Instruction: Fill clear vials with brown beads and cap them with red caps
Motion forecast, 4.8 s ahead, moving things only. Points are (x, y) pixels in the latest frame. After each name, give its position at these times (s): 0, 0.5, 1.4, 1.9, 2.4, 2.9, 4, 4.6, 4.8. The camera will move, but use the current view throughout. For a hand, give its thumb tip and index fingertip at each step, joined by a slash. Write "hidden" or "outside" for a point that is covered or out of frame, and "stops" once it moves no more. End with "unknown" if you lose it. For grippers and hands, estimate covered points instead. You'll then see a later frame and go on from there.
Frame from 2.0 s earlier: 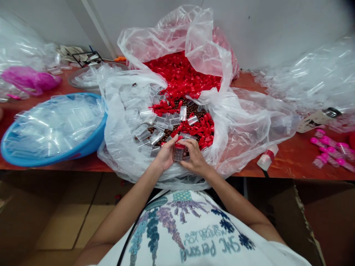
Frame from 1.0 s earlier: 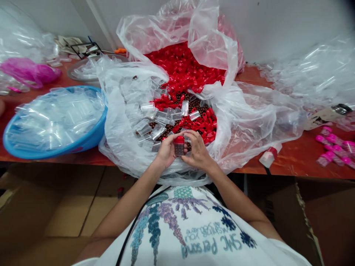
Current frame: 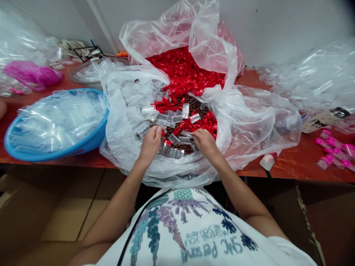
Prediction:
clear bead vial with red cap: (161, 137) (164, 139) (168, 142) stops
clear plastic vial: hidden (176, 137) (193, 135) (188, 136) (192, 135) (190, 132) (184, 143) stops
clear plastic vial: (187, 134) (193, 129) (212, 122) (216, 125) (212, 126) (205, 127) (192, 142) stops
left hand: (163, 129)/(167, 131) (178, 142)/(179, 141) (199, 135)/(197, 134) (194, 136)/(192, 134) (196, 136)/(196, 135) (191, 134)/(189, 127) (183, 145)/(186, 140) stops
right hand: (191, 137)/(187, 135) (199, 134)/(197, 129) (213, 127)/(218, 116) (214, 127)/(220, 119) (212, 127)/(215, 121) (205, 129)/(207, 120) (187, 138)/(183, 138) (188, 143)/(186, 141) (190, 135)/(191, 137)

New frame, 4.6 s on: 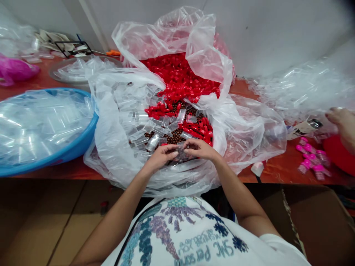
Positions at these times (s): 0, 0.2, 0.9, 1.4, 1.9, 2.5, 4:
clear plastic vial: (181, 154) (181, 152) (182, 146) (182, 154) (184, 152) (185, 155) (176, 164)
red cap: hidden hidden (191, 139) (186, 144) (185, 141) (187, 147) (177, 154)
left hand: (180, 154)/(182, 148) (180, 154)/(182, 147) (181, 150)/(182, 143) (184, 154)/(184, 146) (184, 153)/(185, 145) (187, 155)/(187, 149) (176, 144)/(184, 147)
right hand: (185, 152)/(183, 150) (188, 143)/(188, 146) (192, 137)/(190, 134) (187, 142)/(184, 142) (186, 145)/(182, 139) (189, 147)/(185, 143) (175, 171)/(177, 152)

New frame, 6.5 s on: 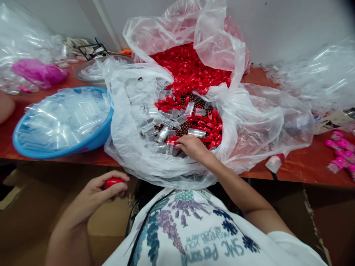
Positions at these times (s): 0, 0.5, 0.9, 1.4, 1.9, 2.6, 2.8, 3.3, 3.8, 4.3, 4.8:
clear bead vial with red cap: (171, 145) (179, 146) (148, 149) hidden hidden hidden hidden hidden hidden hidden hidden
clear plastic vial: (115, 191) (173, 150) (140, 159) hidden hidden hidden hidden hidden hidden hidden hidden
red cap: (114, 183) (173, 144) (140, 154) hidden hidden hidden hidden hidden hidden hidden hidden
clear plastic vial: hidden hidden hidden hidden hidden (177, 143) (176, 144) (186, 134) (185, 134) (181, 135) (186, 139)
left hand: (127, 179)/(129, 182) (178, 153)/(177, 140) (158, 152)/(153, 137) unknown
right hand: (178, 147)/(176, 144) (178, 146)/(176, 138) (164, 158)/(158, 139) (191, 139)/(187, 139) (185, 138)/(173, 131) (196, 134)/(189, 132) (197, 134)/(189, 131) (212, 128)/(208, 123) (204, 126)/(197, 123) (194, 126)/(193, 124) (200, 122)/(197, 117)

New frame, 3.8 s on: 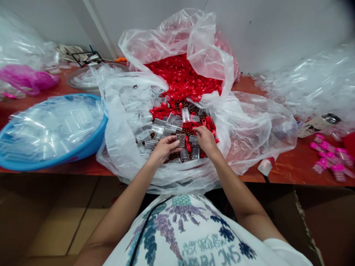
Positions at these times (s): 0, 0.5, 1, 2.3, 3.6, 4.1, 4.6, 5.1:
clear plastic vial: (180, 140) (173, 143) (179, 146) (182, 153) (175, 152) (179, 155) (180, 160) (209, 138)
red cap: hidden (187, 127) (192, 130) (184, 141) (177, 141) (182, 145) (181, 151) (212, 132)
left hand: (182, 143)/(181, 138) (178, 146)/(175, 139) (182, 148)/(182, 141) (184, 153)/(184, 145) (174, 136)/(182, 139) (177, 137)/(187, 147) (182, 145)/(187, 145) (190, 145)/(195, 141)
right hand: (198, 132)/(192, 129) (188, 132)/(187, 131) (194, 129)/(191, 124) (186, 147)/(181, 138) (189, 150)/(190, 149) (176, 162)/(182, 140) (177, 166)/(179, 148) (206, 141)/(215, 127)

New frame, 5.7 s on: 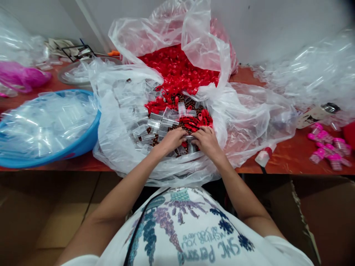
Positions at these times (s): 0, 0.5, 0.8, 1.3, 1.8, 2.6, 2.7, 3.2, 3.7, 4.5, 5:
clear plastic vial: (185, 138) (168, 140) (172, 137) (182, 133) (183, 132) (182, 141) (182, 141) (180, 142) (181, 143) (181, 144) (173, 149)
red cap: hidden hidden hidden hidden hidden (188, 131) (186, 132) (180, 133) (180, 134) (181, 135) (174, 139)
left hand: (185, 139)/(189, 137) (169, 140)/(170, 138) (173, 138)/(173, 138) (186, 135)/(185, 134) (186, 133)/(185, 130) (185, 141)/(184, 136) (185, 141)/(184, 136) (180, 143)/(179, 137) (180, 143)/(179, 139) (179, 144)/(178, 139) (172, 134)/(180, 137)
right hand: (193, 141)/(191, 136) (179, 140)/(180, 138) (188, 133)/(187, 128) (200, 126)/(199, 123) (198, 126)/(199, 121) (190, 129)/(188, 127) (189, 130)/(186, 129) (179, 147)/(179, 130) (185, 138)/(180, 132) (179, 149)/(179, 134) (175, 155)/(177, 137)

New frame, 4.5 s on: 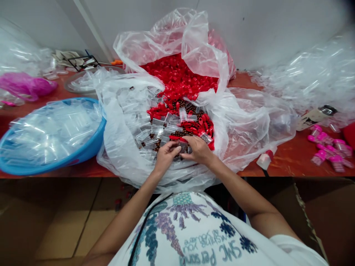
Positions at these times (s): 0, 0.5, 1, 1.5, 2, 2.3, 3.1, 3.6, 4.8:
clear plastic vial: (183, 149) (176, 153) (177, 159) (207, 132) (206, 130) (206, 130) hidden hidden hidden
red cap: (183, 140) (176, 144) (178, 151) (209, 126) (209, 125) (209, 125) hidden hidden hidden
clear plastic vial: hidden hidden hidden (179, 142) (177, 150) (176, 140) (186, 140) (178, 140) (184, 149)
left hand: (182, 148)/(180, 144) (174, 138)/(182, 141) (180, 145)/(184, 151) (181, 142)/(183, 140) (181, 151)/(179, 149) (180, 143)/(177, 141) (189, 142)/(185, 138) (180, 145)/(178, 138) (184, 151)/(184, 144)
right hand: (181, 153)/(181, 139) (177, 159)/(179, 141) (179, 165)/(177, 147) (203, 133)/(212, 121) (194, 143)/(188, 141) (194, 144)/(190, 143) (207, 133)/(198, 128) (194, 128)/(191, 127) (192, 128)/(195, 121)

